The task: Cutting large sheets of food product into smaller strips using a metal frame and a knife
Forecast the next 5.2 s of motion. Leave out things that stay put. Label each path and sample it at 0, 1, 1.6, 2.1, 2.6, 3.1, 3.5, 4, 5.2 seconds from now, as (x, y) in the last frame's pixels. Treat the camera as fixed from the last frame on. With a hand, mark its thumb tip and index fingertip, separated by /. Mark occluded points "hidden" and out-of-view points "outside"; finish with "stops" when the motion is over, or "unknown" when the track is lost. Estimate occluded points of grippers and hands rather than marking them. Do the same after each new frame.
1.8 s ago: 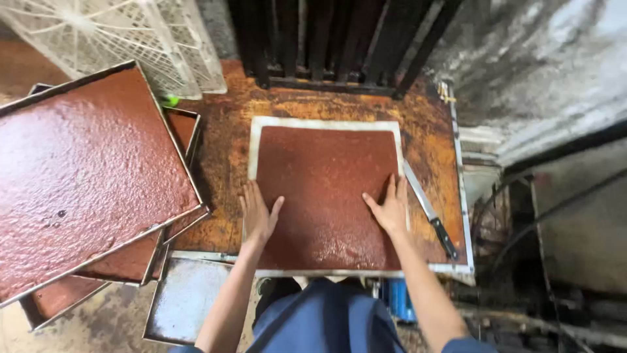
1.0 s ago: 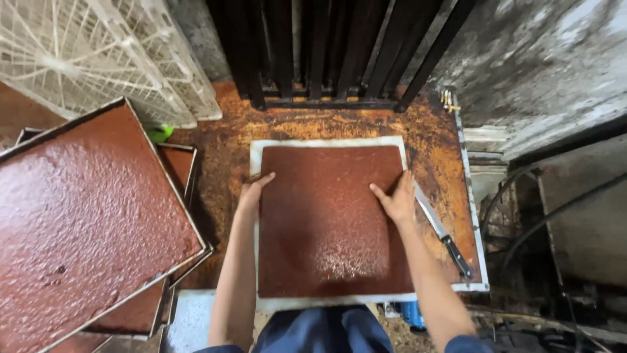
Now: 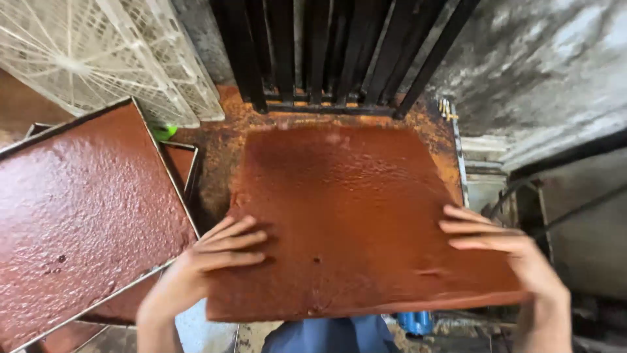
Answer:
reddish-brown square food sheet: (348, 221) (329, 214) stops
black-handled knife: (438, 239) (438, 239) (438, 239) (438, 239) (438, 239) (438, 239) (438, 239) (438, 239) (426, 233)
black metal frame with seven bars: (335, 41) (335, 41) (335, 41) (353, 23) (429, 30) (498, 36) (329, 173) (327, 210) (323, 211)
black metal frame with six bars: (331, 45) (331, 45) (331, 45) (329, 30) (293, 13) outside (320, 88) stops
left hand: (232, 276)/(266, 258) (269, 213)/(255, 195) (265, 212)/(252, 198) outside (190, 6)/outside outside (201, 176)/(189, 153) (258, 276)/(260, 278) (368, 288)/(363, 250)
right hand: (490, 262)/(454, 245) (389, 223)/(401, 214) (396, 215)/(401, 210) outside unknown

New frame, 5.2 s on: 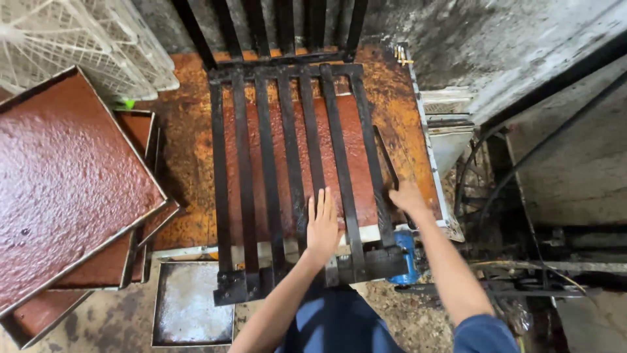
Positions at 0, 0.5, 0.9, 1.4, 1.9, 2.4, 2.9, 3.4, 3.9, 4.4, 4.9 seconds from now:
black-handled knife: (394, 176) (344, 131) (342, 143) (352, 182) (360, 256) (377, 274) (316, 126) (312, 175) (329, 245) (330, 271) (291, 137)
black metal frame with seven bars: (295, 172) (291, 173) (295, 170) (301, 168) (297, 171) (300, 164) (299, 171) (319, 169) (301, 169) stops
left hand: (343, 232)/(333, 196) (337, 222)/(338, 199) (336, 221)/(337, 200) (339, 220)/(340, 198) (337, 219)/(337, 196) (340, 214)/(339, 190) (312, 229)/(311, 203) (309, 229)/(310, 203) (311, 226)/(311, 199) (310, 223)/(311, 197) (287, 248)/(281, 214)
right hand: (390, 190)/(395, 178) (338, 123)/(340, 109) (335, 139)/(337, 113) (349, 175)/(347, 151) (360, 262)/(355, 236) (381, 304)/(383, 275) (316, 125)/(315, 102) (306, 179)/(307, 149) (330, 263)/(328, 230) (330, 294)/(334, 262) (281, 148)/(279, 124)

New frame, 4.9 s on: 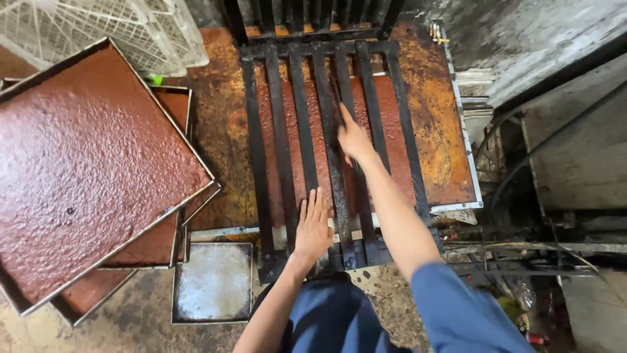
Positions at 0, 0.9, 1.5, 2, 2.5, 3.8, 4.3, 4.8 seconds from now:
black-handled knife: (342, 118) (349, 224) (361, 262) (311, 113) (310, 128) (328, 210) (344, 283) (289, 123)
left hand: (329, 231)/(324, 197) (333, 214)/(329, 185) (333, 215)/(331, 189) (308, 228)/(306, 195) (305, 228)/(304, 194) (306, 214)/(307, 188) (309, 214)/(306, 184) (285, 242)/(280, 209)
right hand: (333, 129)/(331, 104) (348, 235)/(348, 199) (362, 303)/(361, 264) (303, 116)/(302, 92) (307, 132)/(307, 108) (325, 198)/(332, 209) (338, 291)/(347, 299) (278, 123)/(287, 113)

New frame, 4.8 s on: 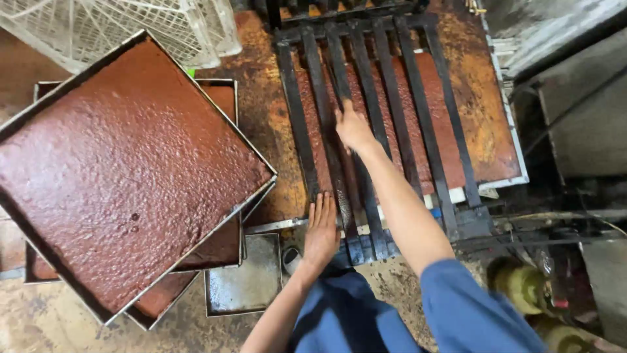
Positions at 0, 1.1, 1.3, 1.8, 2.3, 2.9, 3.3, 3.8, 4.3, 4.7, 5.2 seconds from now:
reddish-brown square food sheet: (377, 127) (377, 127) (377, 127) (377, 127) (377, 127) (377, 127) (377, 127) (377, 127) (377, 127) (368, 130) (392, 146)
white cutting board: (377, 133) (377, 133) (377, 133) (377, 133) (377, 133) (377, 133) (377, 133) (377, 133) (384, 139) (371, 137) (393, 152)
black-handled knife: (341, 110) (339, 146) (345, 175) (358, 229) (365, 251) (397, 283) (502, 271) (510, 191) (495, 123) stops
black metal frame with seven bars: (377, 132) (376, 126) (375, 129) (372, 124) (374, 122) (374, 117) (358, 125) (356, 75) (354, 14) outside outside
left hand: (338, 231)/(332, 199) (336, 216)/(332, 184) (334, 214)/(330, 184) (334, 215)/(331, 185) (336, 213)/(331, 183) (339, 212)/(335, 183) (398, 252)/(446, 254) unknown
right hand: (332, 112)/(336, 100) (336, 147)/(333, 122) (339, 177)/(342, 148) (356, 241)/(354, 213) (364, 269)/(361, 239) (393, 309)/(395, 275) (482, 287)/(496, 276) (505, 210)/(512, 200) (467, 144)/(464, 136) (442, 113)/(431, 116) (461, 202)/(453, 218)

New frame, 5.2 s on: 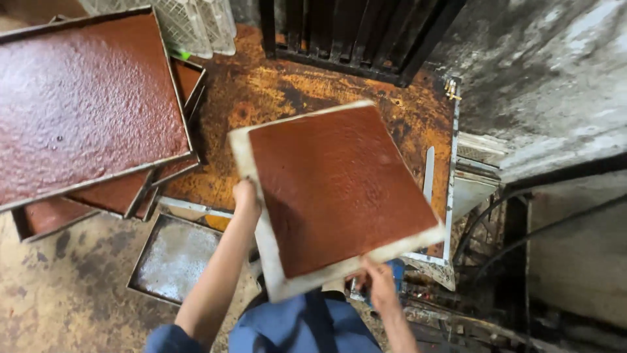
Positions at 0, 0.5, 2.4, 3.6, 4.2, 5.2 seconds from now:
reddish-brown square food sheet: (333, 186) (327, 168) (319, 170) stops
white cutting board: (331, 191) (322, 170) (315, 172) stops
black-handled knife: (428, 191) (428, 191) (428, 191) (428, 191) (424, 204) (375, 161)
black metal frame with seven bars: (348, 24) (348, 24) outside (312, 26) stops
black metal frame with six bars: (348, 22) (348, 22) (519, 27) (319, 177) (321, 175) (311, 188)
left hand: (249, 189)/(258, 192) (265, 135)/(246, 119) outside (233, 234)/(232, 233) (288, 235)/(285, 207) (336, 247)/(346, 218)
right hand: (362, 258)/(350, 271) (305, 249)/(297, 255) outside/(617, 81) (385, 256)/(390, 267) (410, 248)/(425, 248) (369, 150)/(377, 133)

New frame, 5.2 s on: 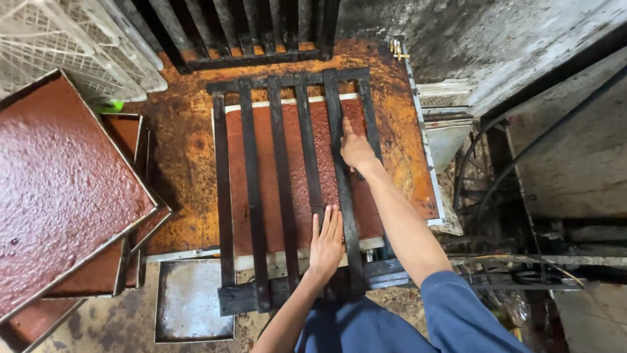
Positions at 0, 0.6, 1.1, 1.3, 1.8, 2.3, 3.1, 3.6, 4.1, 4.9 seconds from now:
black-handled knife: (350, 145) (347, 164) (351, 195) (352, 202) (358, 249) (360, 261) (351, 201) (314, 144) (316, 163) (325, 222)
left hand: (340, 241)/(340, 211) (340, 240)/(338, 210) (342, 241)/(338, 208) (342, 240)/(338, 208) (341, 237)/(338, 208) (340, 234)/(339, 206) (324, 245)/(319, 210) (316, 252)/(306, 217) (314, 249)/(305, 215) (318, 245)/(307, 213)
right hand: (340, 138)/(342, 117) (343, 158)/(344, 135) (348, 189)/(347, 164) (348, 199)/(348, 171) (351, 246)/(353, 218) (357, 268)/(357, 239) (339, 207)/(344, 181) (305, 144)/(308, 122) (309, 162)/(309, 137) (316, 220)/(315, 193)

